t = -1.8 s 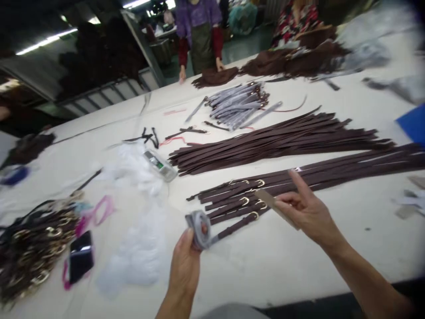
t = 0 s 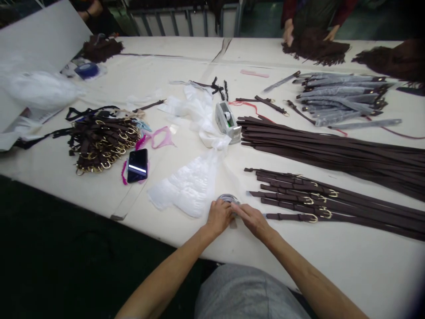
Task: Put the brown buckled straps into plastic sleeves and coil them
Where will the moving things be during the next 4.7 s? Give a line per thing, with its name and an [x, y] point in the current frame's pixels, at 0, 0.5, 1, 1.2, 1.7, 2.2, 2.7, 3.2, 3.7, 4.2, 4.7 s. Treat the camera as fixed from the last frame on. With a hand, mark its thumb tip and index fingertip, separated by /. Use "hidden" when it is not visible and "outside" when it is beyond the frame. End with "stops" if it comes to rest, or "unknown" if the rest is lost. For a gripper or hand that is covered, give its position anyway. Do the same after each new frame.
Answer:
small paper band: [233, 222] [235, 218] [233, 212] [231, 210] [232, 221] [232, 211] [231, 208] [232, 206] stops
left hand: [236, 213]/[237, 211] [236, 212]/[235, 208] [230, 203]/[231, 205] [231, 204]/[231, 206] [235, 212]/[237, 210] [234, 210]/[237, 203] [232, 214]/[235, 203] [232, 209]/[234, 200] [230, 208]/[233, 206] [232, 210]/[234, 211] [232, 210]/[233, 205]
right hand: [240, 212]/[232, 204] [248, 229]/[239, 226] [244, 220]/[234, 221] [236, 219]/[226, 219] [242, 208]/[237, 197] [237, 222]/[225, 218] [237, 210]/[232, 196] [236, 208]/[235, 189] [238, 206]/[233, 189] [239, 208]/[231, 196] [238, 207]/[233, 194]

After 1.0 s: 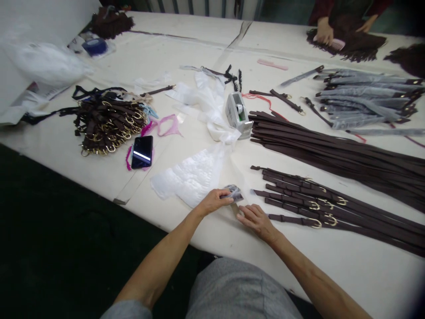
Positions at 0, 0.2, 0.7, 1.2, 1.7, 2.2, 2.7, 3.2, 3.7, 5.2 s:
coiled strap in plastic sleeve: [233, 195] [234, 195] [234, 200] [233, 196] [231, 196] [232, 196] [232, 193] [233, 193] [233, 193] [243, 189]
small paper band: [236, 209] [235, 207] [234, 218] [235, 208] [234, 205] [235, 203] [236, 202] [236, 202] [236, 202] [253, 201]
left hand: [234, 200]/[235, 202] [235, 201]/[234, 203] [238, 209]/[239, 207] [236, 207]/[240, 200] [234, 210]/[239, 200] [235, 205]/[237, 197] [233, 205]/[236, 203] [234, 206]/[236, 207] [235, 206]/[236, 201] [249, 206]/[252, 197]
right hand: [246, 218]/[236, 218] [239, 217]/[228, 215] [246, 206]/[242, 194] [239, 219]/[228, 215] [240, 207]/[237, 193] [239, 205]/[240, 186] [241, 204]/[238, 186] [242, 205]/[235, 192] [241, 205]/[237, 191] [254, 202]/[260, 212]

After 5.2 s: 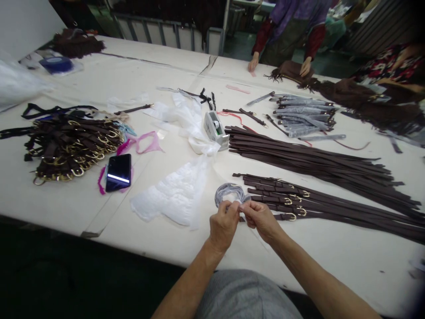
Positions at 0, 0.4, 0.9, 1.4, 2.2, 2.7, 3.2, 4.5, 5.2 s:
coiled strap in plastic sleeve: [229, 196] [230, 194] [233, 190] [271, 190] [291, 188] [393, 184] hidden hidden hidden
small paper band: [239, 206] [240, 205] [243, 200] [270, 196] [290, 194] [402, 186] hidden hidden hidden
long translucent plastic sleeve: hidden hidden hidden hidden hidden hidden [261, 206] [248, 213] hidden
left hand: [236, 210]/[238, 202] [237, 209]/[239, 201] [243, 205]/[243, 197] [268, 197]/[261, 192] unknown
right hand: [241, 206]/[247, 214] [242, 208]/[246, 212] [242, 202]/[244, 208] [279, 205]/[270, 205] [300, 196]/[283, 197] [413, 180]/[385, 186] unknown

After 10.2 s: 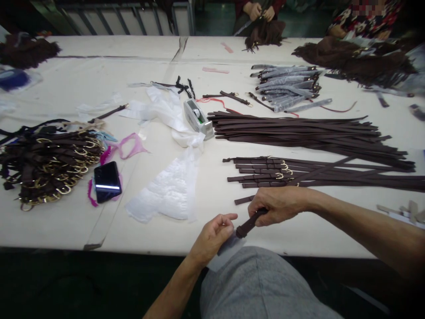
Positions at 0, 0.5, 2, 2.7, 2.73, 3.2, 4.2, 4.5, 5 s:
brown buckled strap: [259, 214] [258, 216] [257, 215] [262, 213] [262, 213] [251, 214] [236, 227] [235, 228] [224, 225]
long translucent plastic sleeve: [226, 248] [228, 242] [237, 233] [237, 231] [237, 230] [237, 232] [231, 234] [227, 232] [206, 235]
left hand: [233, 229]/[233, 231] [232, 226]/[232, 232] [250, 243]/[242, 237] [253, 241]/[246, 227] [252, 239]/[246, 225] [253, 242]/[247, 231] [241, 242]/[239, 236] [235, 241]/[232, 239] [225, 238]/[222, 236]
right hand: [262, 224]/[261, 225] [261, 224]/[260, 226] [258, 224]/[254, 220] [251, 225]/[249, 224] [251, 225]/[248, 224] [246, 225]/[246, 223] [247, 225]/[247, 223] [250, 220]/[251, 219] [270, 200]/[270, 203]

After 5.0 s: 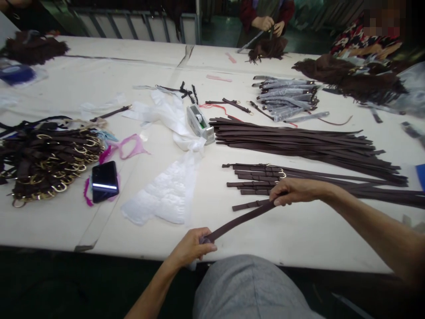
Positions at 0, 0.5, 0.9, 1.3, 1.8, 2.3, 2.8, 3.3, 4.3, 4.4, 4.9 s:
brown buckled strap: [222, 230] [232, 230] [233, 224] [227, 214] [200, 226] [208, 187] [208, 175] [218, 178] [291, 79] [248, 134] hidden
long translucent plastic sleeve: [203, 240] [226, 235] [224, 227] [222, 219] [200, 228] [208, 189] [208, 178] [218, 181] [291, 79] [248, 134] hidden
left hand: [222, 244]/[219, 242] [237, 247]/[234, 241] [236, 234]/[232, 234] [237, 222]/[234, 222] [192, 160]/[197, 168] [181, 142]/[193, 148] [178, 116]/[190, 131] [201, 219]/[198, 212] [215, 230]/[215, 227] unknown
right hand: [269, 208]/[269, 210] [253, 220]/[252, 222] [254, 213]/[254, 216] [232, 212]/[232, 210] [200, 211]/[201, 219] [211, 185]/[216, 192] [203, 171]/[208, 181] [226, 180]/[215, 163] unknown

